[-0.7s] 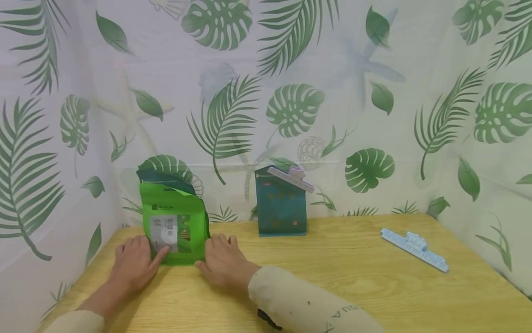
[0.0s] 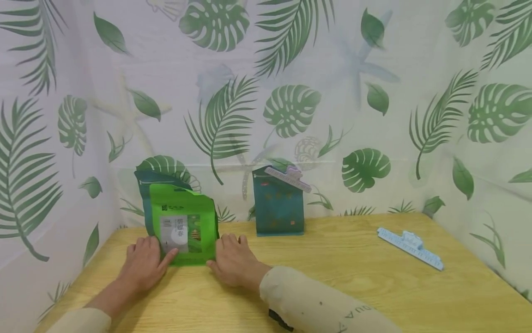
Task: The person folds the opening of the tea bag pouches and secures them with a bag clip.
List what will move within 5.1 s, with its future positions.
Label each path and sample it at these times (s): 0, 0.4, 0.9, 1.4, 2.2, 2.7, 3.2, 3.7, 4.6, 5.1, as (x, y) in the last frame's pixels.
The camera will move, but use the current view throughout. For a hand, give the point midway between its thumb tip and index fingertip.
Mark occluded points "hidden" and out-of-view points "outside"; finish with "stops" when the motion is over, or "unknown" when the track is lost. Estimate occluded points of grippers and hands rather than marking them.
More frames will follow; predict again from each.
bright green tea pouch: (184, 226) (189, 225) (198, 224) (210, 223) (233, 220) (244, 218) (255, 217) (270, 216) (279, 217) (281, 218)
left hand: (184, 242) (189, 240) (196, 240) (208, 238) (228, 235) (237, 234) (247, 233) (259, 233) (262, 220) (266, 180)
right hand: (228, 249) (232, 248) (240, 247) (251, 245) (272, 242) (281, 241) (290, 239) (303, 238) (314, 225) (315, 189)

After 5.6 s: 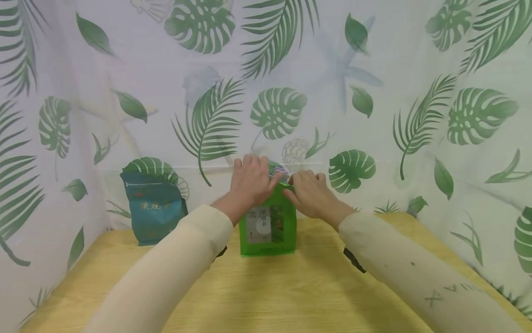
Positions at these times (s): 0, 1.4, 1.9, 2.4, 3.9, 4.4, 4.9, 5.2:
light blue bag clip: (395, 243) (395, 243) (395, 243) hidden (392, 245) (360, 219) (317, 199) (307, 199)
left hand: (280, 172) (283, 184) (282, 191) (283, 196) stops
right hand: (295, 187) (293, 194) (295, 198) (307, 194) (392, 234) (361, 207) (329, 197) (321, 196)

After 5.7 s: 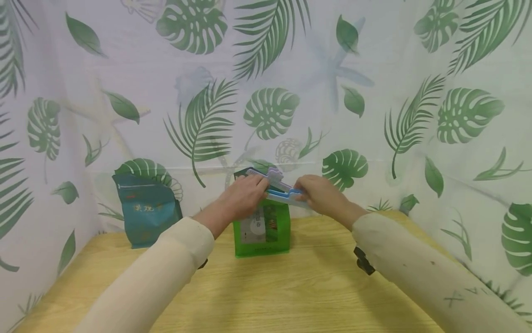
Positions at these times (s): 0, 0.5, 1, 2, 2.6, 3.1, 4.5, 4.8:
dark teal tea pouch: (149, 212) (149, 212) (149, 212) (149, 212) (149, 212) (149, 212) (156, 223) (158, 228)
light blue bag clip: (288, 196) (278, 193) stops
left hand: (276, 191) (276, 188) (265, 183) (185, 199) (153, 217) (151, 228) (156, 238) (157, 243)
right hand: (302, 193) (288, 189) (287, 186) (299, 216) (291, 228) (261, 240) (236, 246) (229, 248)

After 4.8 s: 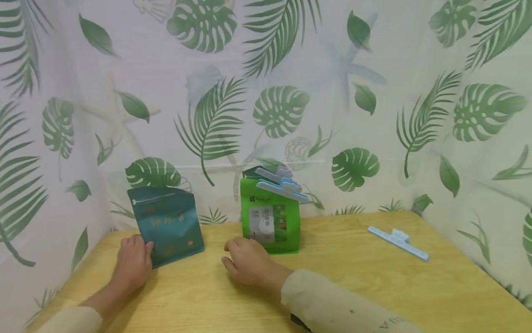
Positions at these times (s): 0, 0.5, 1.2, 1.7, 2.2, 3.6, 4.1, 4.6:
dark teal tea pouch: (168, 226) (173, 236) (182, 246) (187, 248) (198, 250) (244, 245) (266, 245) (282, 243)
left hand: (166, 241) (169, 247) (179, 248) (190, 250) (197, 253) (235, 255) (255, 253) (267, 253)
right hand: (237, 247) (231, 248) (226, 260) (233, 264) (243, 264) (283, 261) (301, 259) (316, 256)

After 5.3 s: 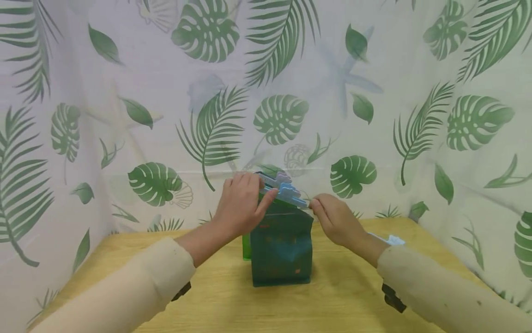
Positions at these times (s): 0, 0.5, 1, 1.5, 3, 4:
dark teal tea pouch: (281, 245) (281, 248) (281, 249) (276, 251) (271, 251) hidden
light blue bag clip: (392, 241) (392, 241) (392, 241) (392, 241) (365, 219) hidden
left hand: (277, 190) (292, 201) (290, 211) (284, 213) (280, 215) unknown
right hand: (318, 204) (312, 205) (308, 218) (326, 207) (360, 205) unknown

